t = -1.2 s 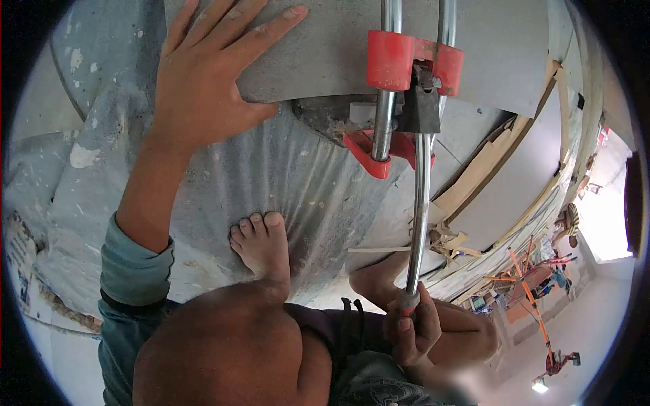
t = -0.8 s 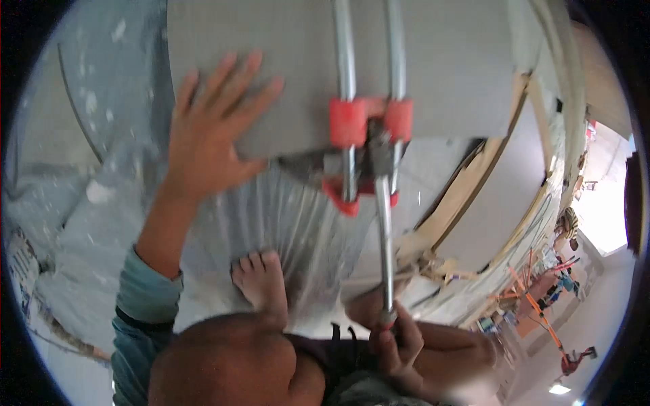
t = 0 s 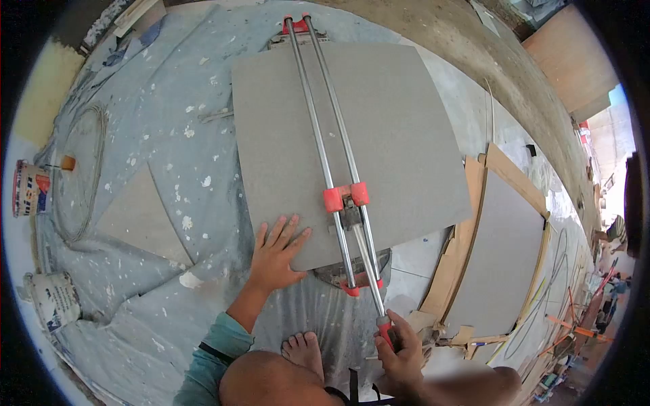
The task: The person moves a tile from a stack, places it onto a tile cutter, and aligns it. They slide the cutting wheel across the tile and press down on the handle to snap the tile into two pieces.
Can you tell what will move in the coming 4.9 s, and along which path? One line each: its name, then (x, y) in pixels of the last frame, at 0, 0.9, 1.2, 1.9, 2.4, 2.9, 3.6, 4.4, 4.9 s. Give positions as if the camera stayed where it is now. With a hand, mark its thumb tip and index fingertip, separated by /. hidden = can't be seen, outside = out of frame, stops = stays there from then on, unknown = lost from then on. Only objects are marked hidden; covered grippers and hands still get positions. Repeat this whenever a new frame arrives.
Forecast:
tile cutter handle with red grip: (384, 325) (320, 45) (322, 43) (324, 62) (322, 62) (317, 27) (321, 66) (323, 70) (324, 72)
large grey tile: (300, 152) (300, 152) (300, 152) (300, 152) (300, 152) (300, 152) (300, 152) (300, 152) (284, 163)
right hand: (379, 337)/(388, 312) (314, 35)/(316, 43) (313, 27)/(315, 33) (323, 61)/(324, 69) (316, 60)/(325, 60) (315, 18)/(315, 27) (312, 65)/(316, 75) (317, 71)/(324, 81) (380, 158)/(384, 141)

